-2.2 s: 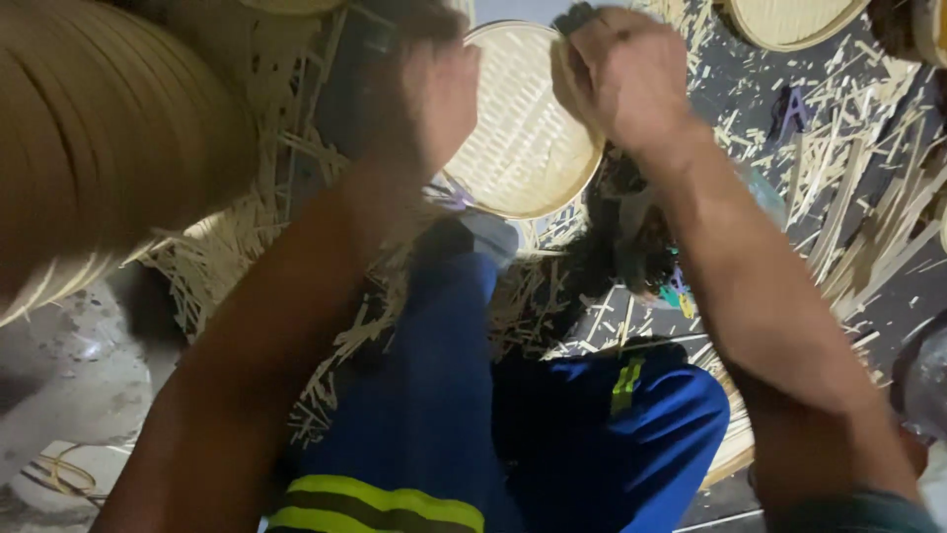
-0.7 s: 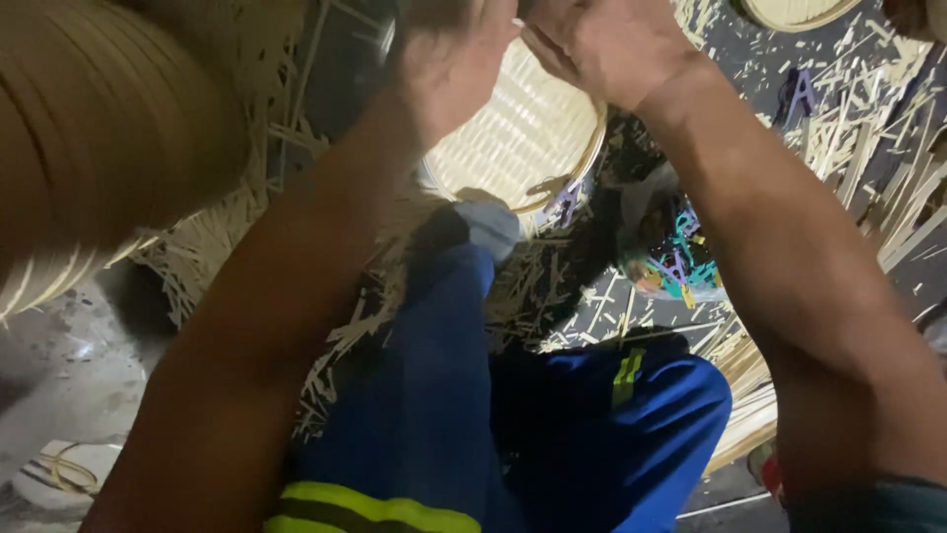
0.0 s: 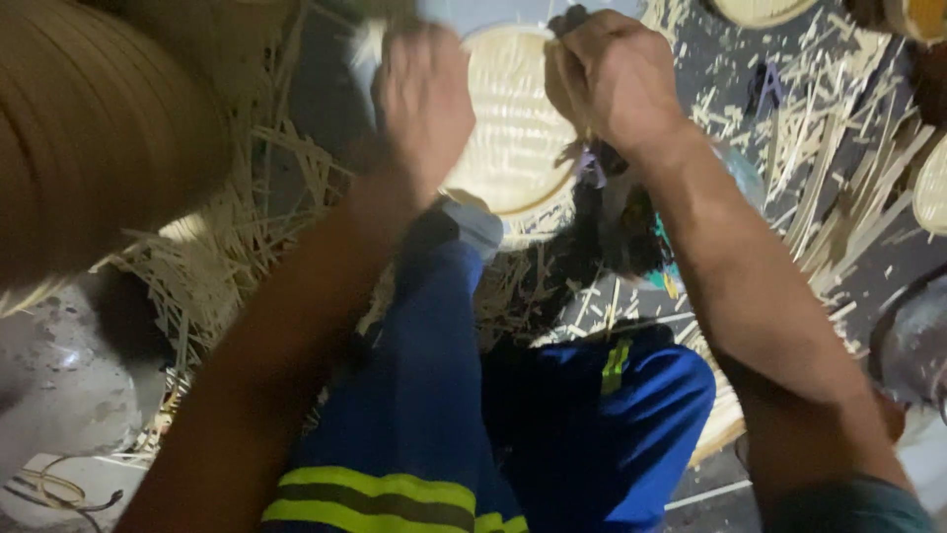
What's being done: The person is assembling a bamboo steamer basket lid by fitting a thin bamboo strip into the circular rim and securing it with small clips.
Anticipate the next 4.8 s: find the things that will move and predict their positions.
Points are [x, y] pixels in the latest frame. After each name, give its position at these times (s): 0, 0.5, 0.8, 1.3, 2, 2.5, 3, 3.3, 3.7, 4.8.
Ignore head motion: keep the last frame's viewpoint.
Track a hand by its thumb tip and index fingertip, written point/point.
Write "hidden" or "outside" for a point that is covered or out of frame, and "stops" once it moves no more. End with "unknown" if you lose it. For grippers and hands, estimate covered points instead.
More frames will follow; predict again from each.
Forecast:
round woven bamboo lid: [496, 121] [496, 123] [493, 125] [498, 133] [496, 126] [496, 124] [497, 121] [496, 125] [501, 123] [520, 131]
purple plastic clip: [589, 160] [581, 126] [576, 113] [568, 91] [558, 60] [554, 55] [551, 50] [542, 50] [554, 46] hidden
left hand: [463, 46]/[444, 27] [500, 35]/[493, 14] [481, 48]/[482, 33] [470, 47]/[471, 41] [460, 66]/[468, 52] [456, 71]/[472, 55] [466, 64]/[492, 46] [468, 60]/[502, 40] [461, 50]/[487, 20] [459, 82]/[466, 65]
right hand: [572, 43]/[580, 48] [547, 54]/[557, 43] [559, 70]/[568, 73] [514, 58]/[522, 51] [583, 93]/[595, 69] [564, 72]/[543, 41] [579, 67]/[575, 35] [557, 69]/[558, 47] [577, 146]/[591, 86] [550, 46]/[550, 18]

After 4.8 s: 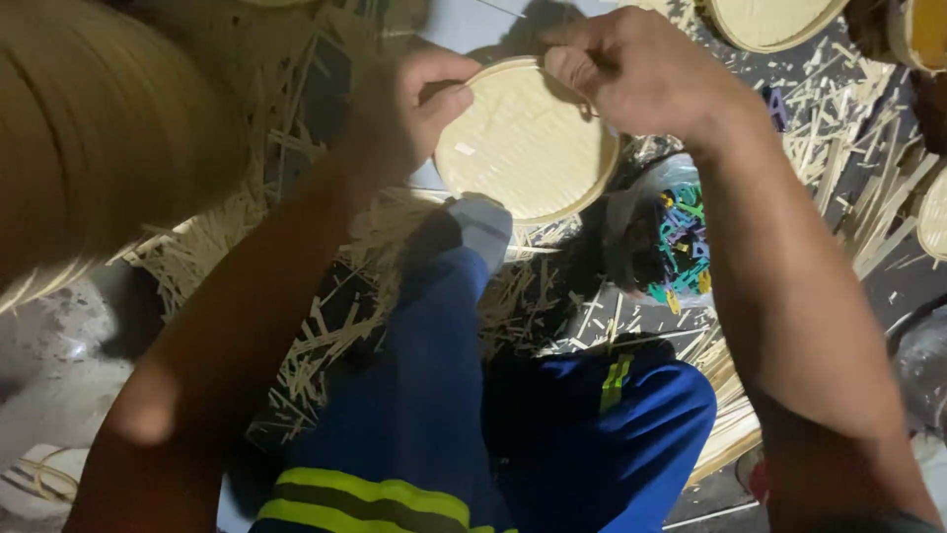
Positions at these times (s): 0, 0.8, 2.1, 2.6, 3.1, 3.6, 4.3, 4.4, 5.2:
round woven bamboo lid: [525, 141] [533, 160] [515, 128] [518, 124] [513, 105] [532, 117] [504, 48] [468, 75] [497, 109]
purple plastic clip: hidden [622, 160] [606, 160] [614, 149] [592, 161] [571, 201] [453, 156] [398, 163] [410, 153]
left hand: [467, 91]/[475, 75] [485, 109]/[490, 100] [471, 72]/[472, 50] [457, 75]/[462, 54] [444, 59]/[447, 37] [468, 77]/[478, 60] [410, 19]/[421, 6] [411, 7]/outside [435, 54]/[443, 40]
right hand: [557, 60]/[558, 33] [524, 103]/[530, 106] [557, 48]/[537, 41] [582, 58]/[567, 51] [605, 48]/[591, 43] [528, 38]/[531, 39] outside [579, 5]/[556, 1] [568, 31]/[545, 51]

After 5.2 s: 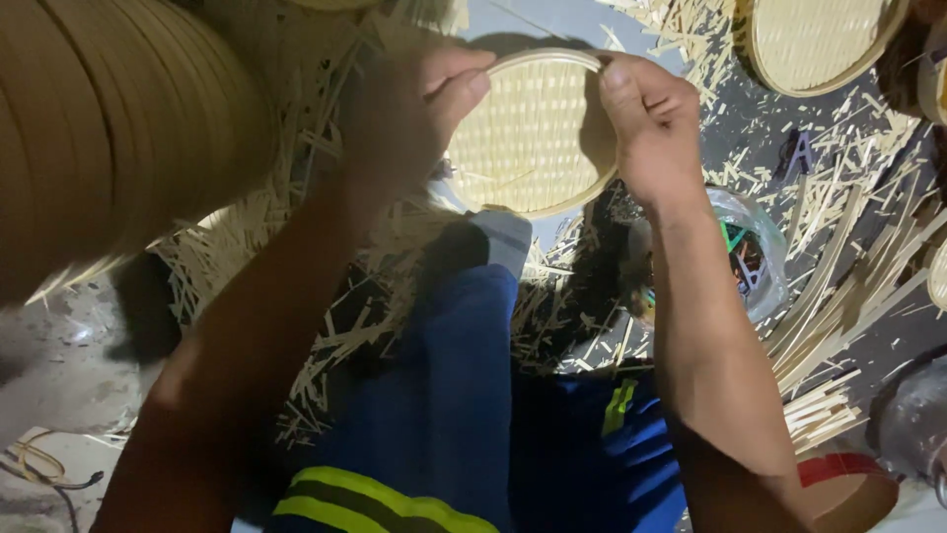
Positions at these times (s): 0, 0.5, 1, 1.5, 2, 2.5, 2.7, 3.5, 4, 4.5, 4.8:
round woven bamboo lid: [531, 133] [538, 132] [560, 157] [569, 190] [574, 179] [573, 140] [561, 142] [588, 153] [572, 176] [557, 180] [571, 182]
purple plastic clip: [441, 169] [482, 172] [530, 176] [586, 180] [612, 162] [653, 83] [633, 80] hidden hidden hidden hidden
left hand: [478, 76]/[485, 61] [476, 84]/[480, 82] [533, 107]/[549, 88] [556, 168]/[573, 135] [546, 142]/[556, 116] [508, 101]/[514, 82] [497, 102]/[502, 90] [559, 100]/[578, 55] [584, 164]/[579, 118] [530, 147]/[534, 141] [538, 151]/[541, 151]
right hand: [609, 64]/[583, 80] [642, 95]/[625, 75] [592, 108]/[592, 91] [609, 174]/[598, 147] [625, 155]/[608, 142] [653, 83]/[643, 69] [644, 86]/[632, 71] [643, 176]/[645, 139] [591, 162]/[601, 134] [619, 180]/[615, 162] [635, 191]/[632, 186]

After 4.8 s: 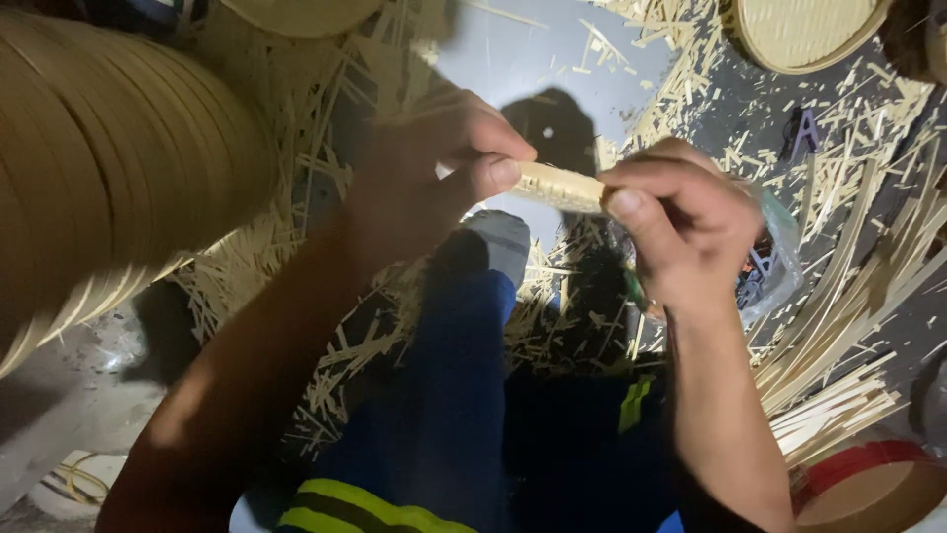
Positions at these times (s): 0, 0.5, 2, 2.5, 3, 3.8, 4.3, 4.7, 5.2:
round woven bamboo lid: [550, 187] [553, 132] [527, 131] [544, 161] [534, 135] [529, 167] [531, 165] [534, 166] [574, 221]
left hand: [512, 159]/[518, 158] [459, 120]/[466, 72] [478, 61]/[483, 40] [447, 93]/[448, 88] [448, 93]/[449, 83] [506, 119]/[498, 112] [499, 124]/[491, 127] [510, 130]/[524, 93] [559, 184]/[562, 166]
right hand: [616, 190]/[613, 184] [537, 228]/[538, 216] [599, 83]/[590, 54] [626, 126]/[631, 106] [638, 93]/[628, 83] [581, 80]/[581, 81] [588, 76]/[581, 90] [582, 91]/[580, 66] [625, 164]/[623, 158]

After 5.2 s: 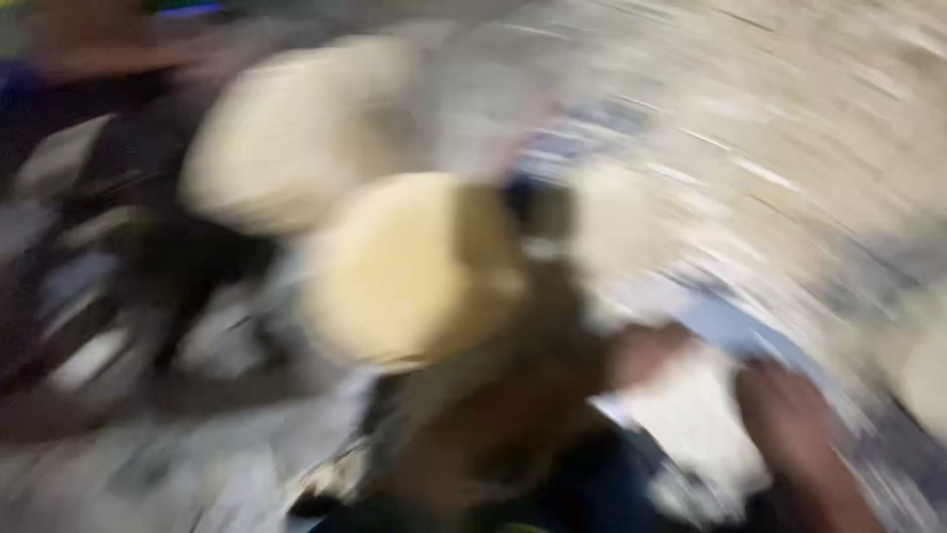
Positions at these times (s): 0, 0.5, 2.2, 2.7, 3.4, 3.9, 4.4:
round woven bamboo lid: [695, 415] [782, 410] outside outside hidden hidden hidden
round woven bamboo lid: [599, 237] [599, 237] [610, 181] [714, 312] [686, 330] [680, 338] [690, 337]
long thin bamboo strip: hidden hidden hidden outside outside [915, 419] [903, 432]
left hand: [687, 381]/[691, 369] [640, 323]/[637, 317] [641, 254]/[634, 235] [662, 310]/[658, 297] [670, 277]/[660, 273] [659, 282]/[665, 278] [677, 295]/[681, 282]
right hand: [750, 385]/[748, 380] [745, 366]/[736, 361] unknown

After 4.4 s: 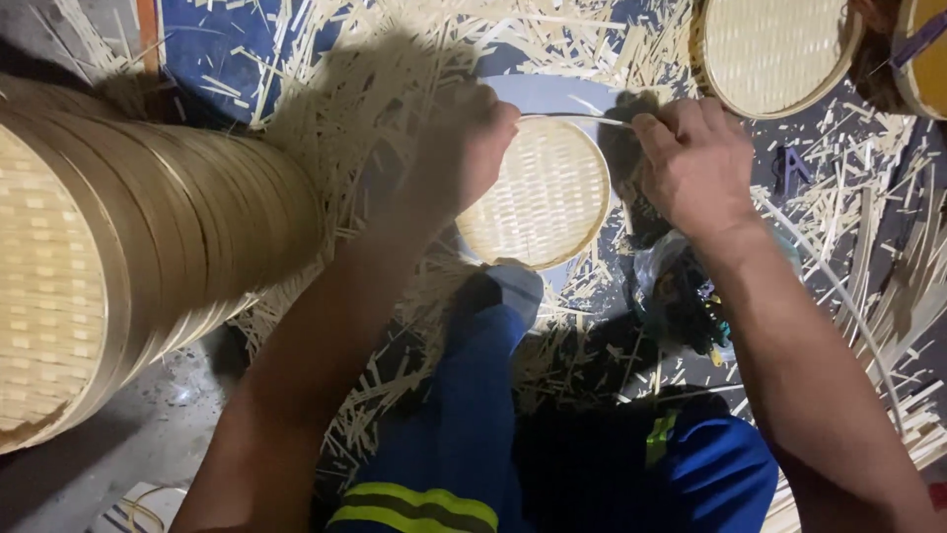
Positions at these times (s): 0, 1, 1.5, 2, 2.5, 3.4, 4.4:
long thin bamboo strip: [762, 204] [704, 261] [683, 240] [676, 231] [695, 135] [631, 260] [528, 121]
purple plastic clip: hidden hidden [681, 130] [589, 128] [497, 126] hidden hidden
left hand: [516, 137]/[513, 120] [559, 160]/[562, 159] [502, 133]/[502, 135] [504, 128]/[500, 130] [507, 155]/[478, 106] [513, 128]/[506, 116] [516, 131]/[527, 106]
right hand: [643, 147]/[643, 125] [812, 243]/[809, 236] [687, 156]/[696, 131] [570, 122]/[583, 116] [587, 127]/[581, 111] [597, 175]/[597, 141] [538, 134]/[541, 112]

